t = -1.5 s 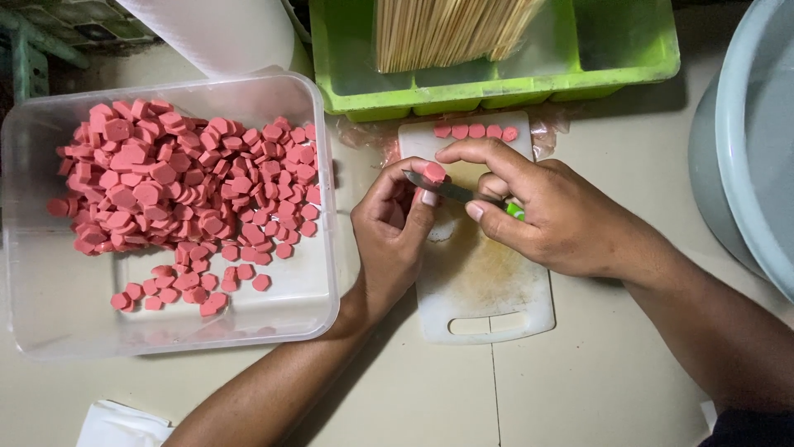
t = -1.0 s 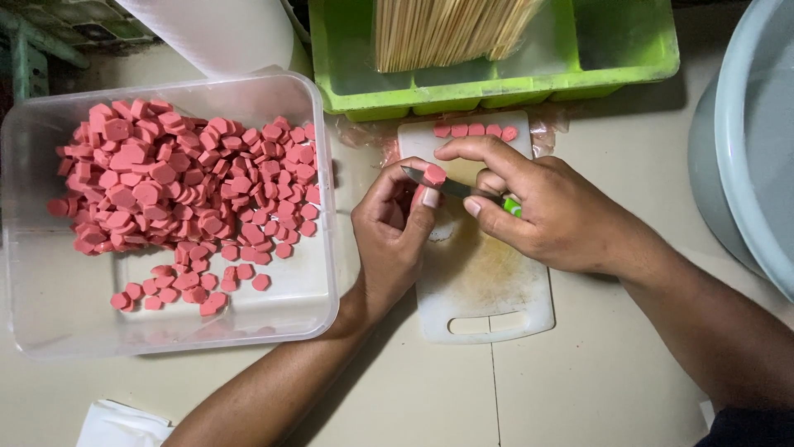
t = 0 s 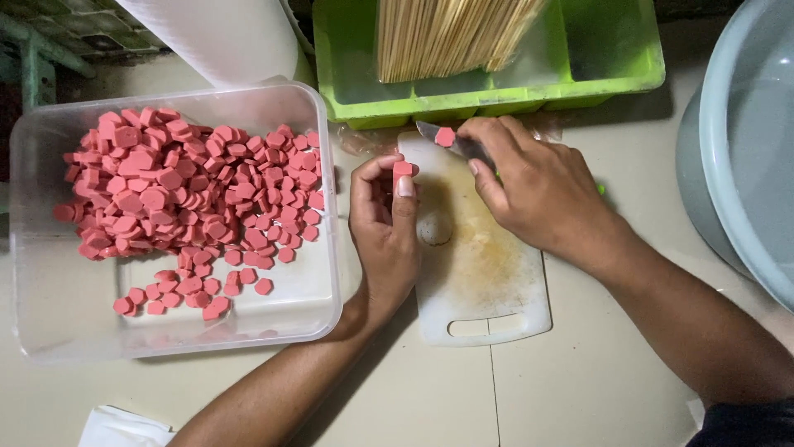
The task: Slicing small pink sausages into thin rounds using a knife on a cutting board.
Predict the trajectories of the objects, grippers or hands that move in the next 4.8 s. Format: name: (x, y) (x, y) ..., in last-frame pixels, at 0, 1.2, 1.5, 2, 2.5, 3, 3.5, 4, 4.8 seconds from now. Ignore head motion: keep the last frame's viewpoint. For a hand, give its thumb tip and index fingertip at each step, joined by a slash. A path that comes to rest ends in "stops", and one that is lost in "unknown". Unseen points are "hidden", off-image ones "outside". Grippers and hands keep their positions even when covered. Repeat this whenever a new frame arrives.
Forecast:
small knife with green handle: (478, 153) (470, 175) (471, 175) (483, 188) (470, 199) (468, 199) (468, 197) (466, 196) (472, 193)
pink sausage stick: (402, 176) (407, 180) (408, 180) (426, 184) (419, 190) stops
pink sausage slice: (444, 137) (426, 143) stops
left hand: (401, 181)/(397, 161) (416, 181)/(400, 156) (417, 182)/(403, 154) (430, 188)/(425, 163) (422, 187)/(421, 163) (427, 188)/(426, 168) (425, 187)/(428, 169) (425, 187)/(431, 171) (434, 189)/(441, 182)
right hand: (475, 167)/(467, 132) (477, 191)/(445, 165) (476, 189)/(451, 164) (493, 202)/(460, 158) (475, 212)/(441, 159) (477, 210)/(442, 160) (474, 207)/(439, 163) stops

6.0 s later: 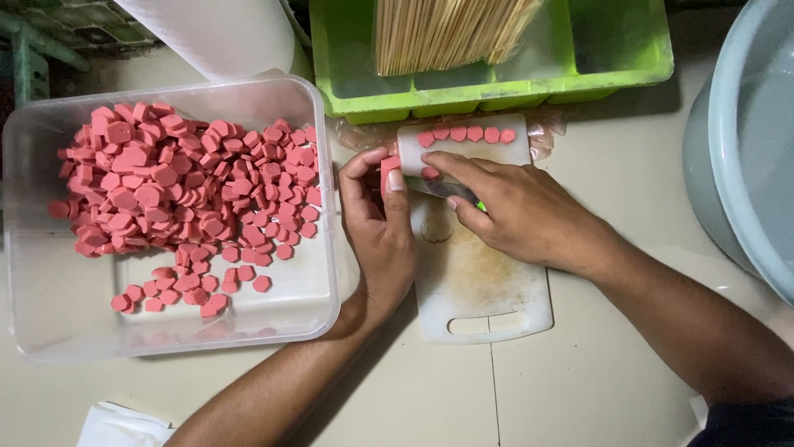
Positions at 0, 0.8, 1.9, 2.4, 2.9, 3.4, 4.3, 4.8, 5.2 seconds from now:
small knife with green handle: (457, 192) (475, 183) (474, 166) (571, 191) (527, 246) (522, 245) stops
pink sausage stick: (388, 175) (389, 173) (397, 174) (451, 199) (474, 216) (465, 220) stops
pink sausage slice: (429, 173) (419, 147) stops
left hand: (390, 176)/(382, 155) (390, 175)/(384, 154) (403, 176)/(392, 147) (458, 209)/(453, 177) (485, 225)/(496, 192) (483, 223)/(481, 190) (483, 222)/(482, 191) (485, 218)/(487, 198) (483, 219)/(488, 203)
right hand: (456, 206)/(427, 159) (484, 194)/(454, 165) (477, 180)/(445, 147) (570, 212)/(554, 133) (529, 259)/(507, 200) stops

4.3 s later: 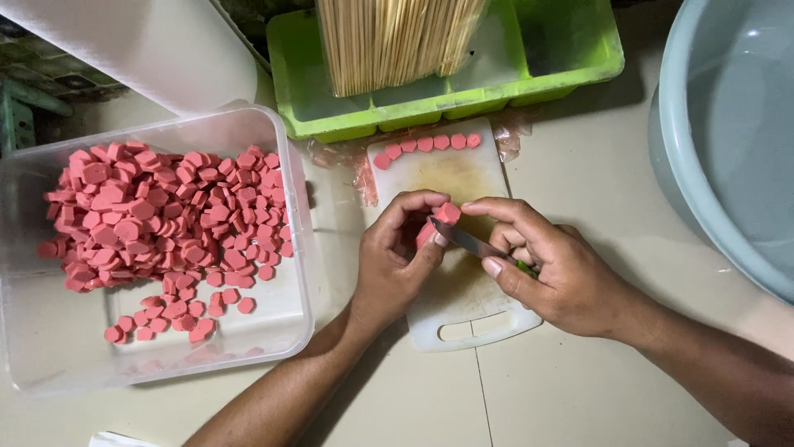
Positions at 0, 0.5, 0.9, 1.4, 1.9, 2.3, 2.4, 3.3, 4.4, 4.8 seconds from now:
small knife with green handle: (485, 250) (485, 251) (485, 250) (486, 249) (488, 247) (489, 244) (489, 243) (528, 187) (537, 197) (533, 188)
pink sausage stick: (428, 230) (427, 231) (427, 231) (429, 232) (428, 233) (430, 233) (429, 233) (437, 227) (450, 229) (451, 229)
pink sausage slice: hidden hidden hidden hidden hidden (452, 217) (453, 218) (490, 166) (482, 161) (482, 162)
left hand: (445, 230)/(443, 201) (444, 227)/(446, 207) (444, 228)/(448, 212) (445, 230)/(448, 210) (446, 231)/(449, 211) (446, 231)/(449, 213) (446, 232)/(449, 212) (450, 231)/(447, 207) (465, 237)/(463, 215) (466, 238)/(464, 217)
right hand: (490, 263)/(465, 209) (489, 265)/(464, 210) (489, 262)/(465, 210) (491, 261)/(464, 208) (490, 259)/(464, 206) (490, 257)/(467, 204) (490, 257)/(465, 203) (523, 203)/(508, 157) (551, 213)/(521, 176) (544, 204)/(518, 166)

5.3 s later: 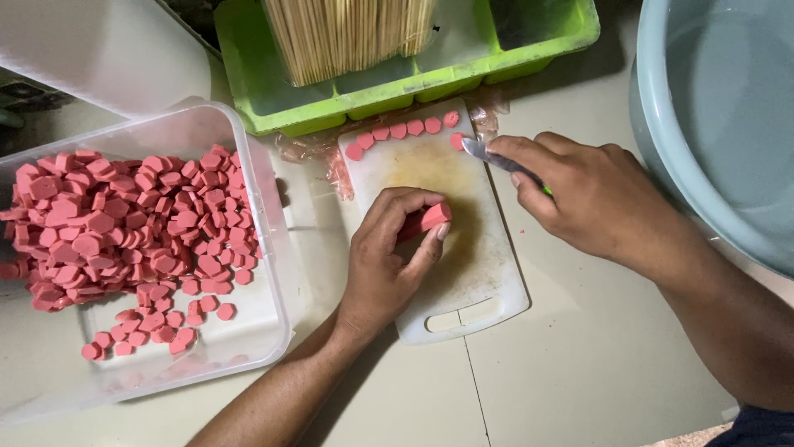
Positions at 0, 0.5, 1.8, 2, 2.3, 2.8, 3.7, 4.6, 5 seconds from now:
small knife with green handle: (511, 166) (519, 174) (467, 240) (467, 239) (466, 238) (465, 239) (465, 237) stops
pink sausage stick: (428, 219) (425, 210) (406, 215) (405, 215) (406, 216) (405, 219) (404, 221) stops
left hand: (443, 225)/(442, 204) (435, 219)/(433, 187) (413, 220)/(416, 185) (418, 217)/(418, 190) (418, 217)/(418, 190) (419, 218)/(418, 195) (420, 218)/(422, 199) (423, 220)/(428, 203) (424, 222)/(429, 205)
right hand: (524, 182)/(494, 142) (532, 185)/(500, 154) (470, 254)/(441, 202) (471, 251)/(441, 199) (471, 251)/(441, 199) (471, 252)/(441, 199) (469, 251)/(440, 200) stops

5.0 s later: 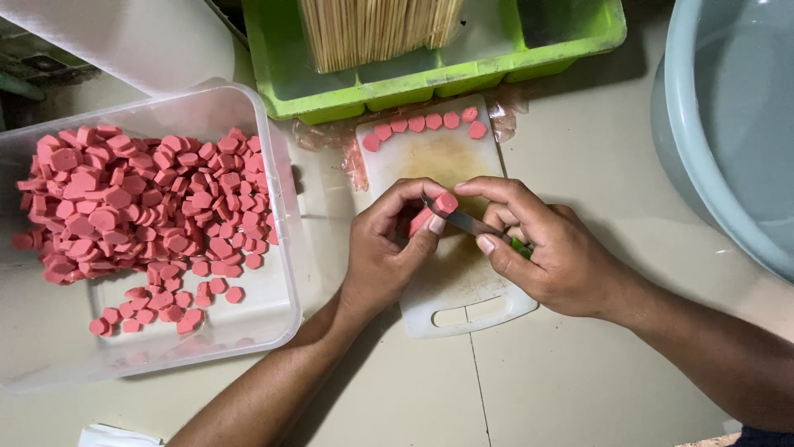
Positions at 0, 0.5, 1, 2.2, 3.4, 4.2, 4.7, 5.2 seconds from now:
small knife with green handle: (481, 228) (484, 227) (500, 200) (509, 142) (508, 171) (508, 186) (502, 172) (495, 196)
pink sausage stick: (423, 217) (424, 221) (431, 214) (431, 206) (428, 203) stops
pink sausage slice: (445, 202) (449, 205) (470, 184) (462, 139) (472, 142) (460, 157) (459, 139) (460, 132)
left hand: (441, 215)/(447, 198) (443, 217)/(449, 200) (443, 215)/(448, 196) (443, 209)/(442, 182) (438, 208)/(437, 181) (438, 205)/(437, 178) (435, 206)/(443, 177) (432, 201)/(435, 170)
right hand: (484, 241)/(459, 190) (484, 238)/(461, 186) (501, 218)/(489, 167) (515, 163)/(496, 114) (517, 184)/(492, 147) (513, 199)/(482, 170) (505, 182)/(478, 151) (498, 210)/(472, 165)

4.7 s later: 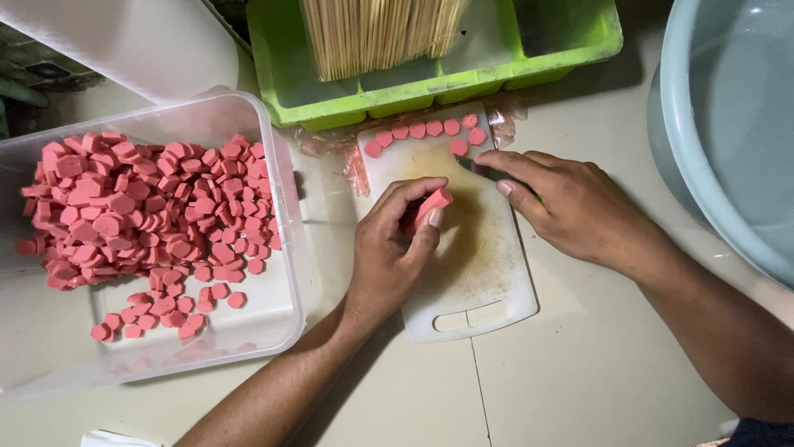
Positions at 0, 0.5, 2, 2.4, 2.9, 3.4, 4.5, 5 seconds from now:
small knife with green handle: (501, 179) (494, 202) (480, 232) stops
right hand: (505, 188)/(478, 158) (498, 216)/(472, 172) (484, 243)/(455, 197) (484, 242)/(456, 196) stops

